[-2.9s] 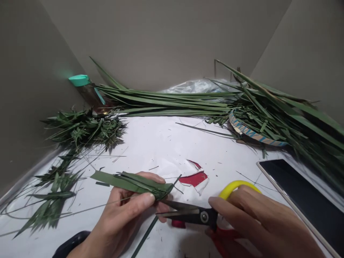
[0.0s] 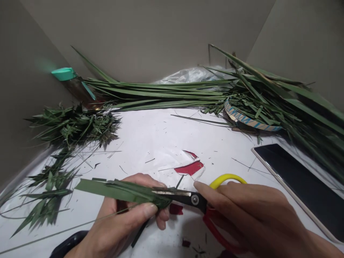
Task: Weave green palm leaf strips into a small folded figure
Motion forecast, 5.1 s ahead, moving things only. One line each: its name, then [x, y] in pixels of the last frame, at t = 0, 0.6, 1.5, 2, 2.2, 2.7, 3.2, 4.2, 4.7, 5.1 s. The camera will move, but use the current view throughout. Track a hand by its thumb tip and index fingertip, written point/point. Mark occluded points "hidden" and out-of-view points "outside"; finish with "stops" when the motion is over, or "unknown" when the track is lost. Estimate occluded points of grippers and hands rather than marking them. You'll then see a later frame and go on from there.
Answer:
folded green palm leaf figure: [133, 193] [132, 171] [162, 175] [172, 179] [170, 181] [162, 183] [165, 183] [166, 181] [169, 190] [169, 194]
scissors with red and yellow handles: [209, 203] [218, 167] [225, 166] stops
left hand: [154, 202]/[160, 189] [153, 172]/[151, 161] [167, 178]/[176, 175] [178, 160]/[177, 161] [178, 165]/[180, 153] [165, 171]/[173, 156] [171, 177]/[178, 163] [168, 175]/[162, 187] [170, 180]/[160, 197] [169, 187]/[162, 204]
right hand: [223, 236]/[203, 201] [222, 168]/[219, 168] [175, 178]/[156, 175] [184, 182]/[163, 177] [183, 189]/[163, 182] [186, 174]/[175, 173] [177, 184]/[171, 183] [177, 179]/[180, 192] [178, 190]/[181, 200] [176, 201]/[182, 210]

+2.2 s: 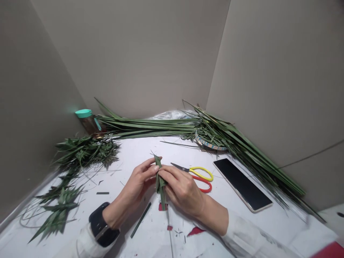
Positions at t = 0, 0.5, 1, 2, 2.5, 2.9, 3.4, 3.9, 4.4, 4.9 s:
folded green palm leaf figure: [160, 176] [155, 180] [157, 183] [157, 182] [159, 184] [159, 184] [159, 183] [159, 183] [160, 185] [160, 188]
left hand: [163, 166]/[165, 162] [157, 172]/[161, 165] [160, 178]/[164, 171] [158, 178]/[154, 187] [159, 179]/[154, 190] [159, 181]/[155, 192] [158, 180]/[162, 177] [160, 181]/[162, 184] [162, 183]/[164, 184] [162, 189]/[164, 189]
right hand: [166, 181]/[156, 177] [168, 174]/[162, 173] [164, 183]/[160, 184] [164, 181]/[166, 188] [163, 182]/[166, 188] [162, 184]/[166, 192] [162, 182]/[167, 192] [162, 181]/[167, 190] [164, 183]/[169, 191] [163, 185]/[168, 192]

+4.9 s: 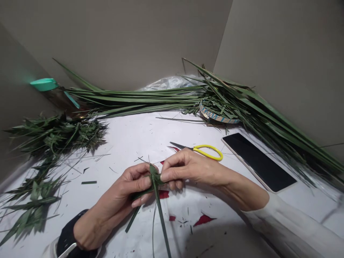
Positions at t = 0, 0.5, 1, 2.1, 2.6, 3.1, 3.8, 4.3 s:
folded green palm leaf figure: [155, 179] [152, 175] [148, 168] [158, 170] [155, 169] [151, 166] [151, 165] [157, 167]
left hand: [158, 178]/[161, 179] [158, 174]/[158, 170] [154, 167]/[145, 170] [160, 173]/[161, 180] [158, 171]/[158, 176] [153, 169]/[157, 175] [155, 168]/[152, 181] [161, 172]/[156, 181]
right hand: [157, 178]/[166, 185] [154, 171]/[158, 166] [151, 169]/[153, 168] [156, 165]/[159, 169] [156, 163]/[158, 163] [156, 169]/[159, 163] [157, 168]/[157, 167] [156, 170]/[165, 177]

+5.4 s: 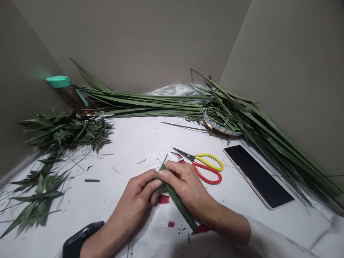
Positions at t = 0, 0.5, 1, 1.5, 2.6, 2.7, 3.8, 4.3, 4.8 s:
left hand: [164, 178]/[164, 189] [164, 174]/[159, 185] [164, 174]/[162, 186] [166, 176]/[162, 191] [164, 173]/[159, 188] [166, 176]/[163, 189] [159, 173]/[151, 186] [157, 171]/[156, 173] [159, 174]/[154, 181]

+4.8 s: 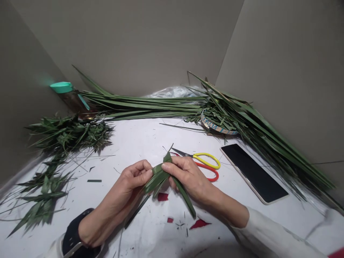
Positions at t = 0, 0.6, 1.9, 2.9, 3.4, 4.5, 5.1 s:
folded green palm leaf figure: [162, 176] [163, 180] [160, 182] [161, 181] [162, 180] [173, 160] [196, 135]
left hand: [157, 172]/[152, 179] [168, 186]/[169, 196] [164, 177]/[168, 194] [167, 182]/[171, 195] [166, 184]/[169, 201] [149, 158]/[167, 159] [174, 191]/[179, 187]
right hand: [161, 164]/[170, 181] [159, 171]/[172, 186] [161, 173]/[169, 185] [159, 174]/[174, 184] [158, 173]/[166, 188] [175, 148]/[177, 150] [201, 125]/[201, 130]

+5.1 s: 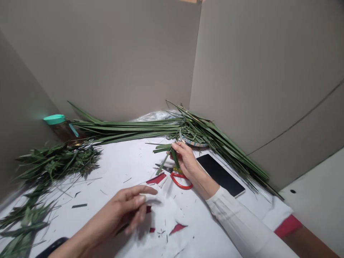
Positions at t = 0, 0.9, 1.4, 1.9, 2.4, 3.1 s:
folded green palm leaf figure: [170, 150] [159, 183] [151, 186] [155, 191] [158, 194] [167, 199]
left hand: [151, 196]/[158, 195] [153, 207]/[154, 191] [154, 179]/[158, 175] [158, 183]/[164, 190] [164, 188]/[169, 199] [169, 202]/[176, 197]
right hand: [171, 143]/[174, 147] [162, 172]/[164, 170] [157, 182]/[158, 180] [160, 177]/[160, 179] [160, 183]/[158, 185] [160, 187]/[168, 192]

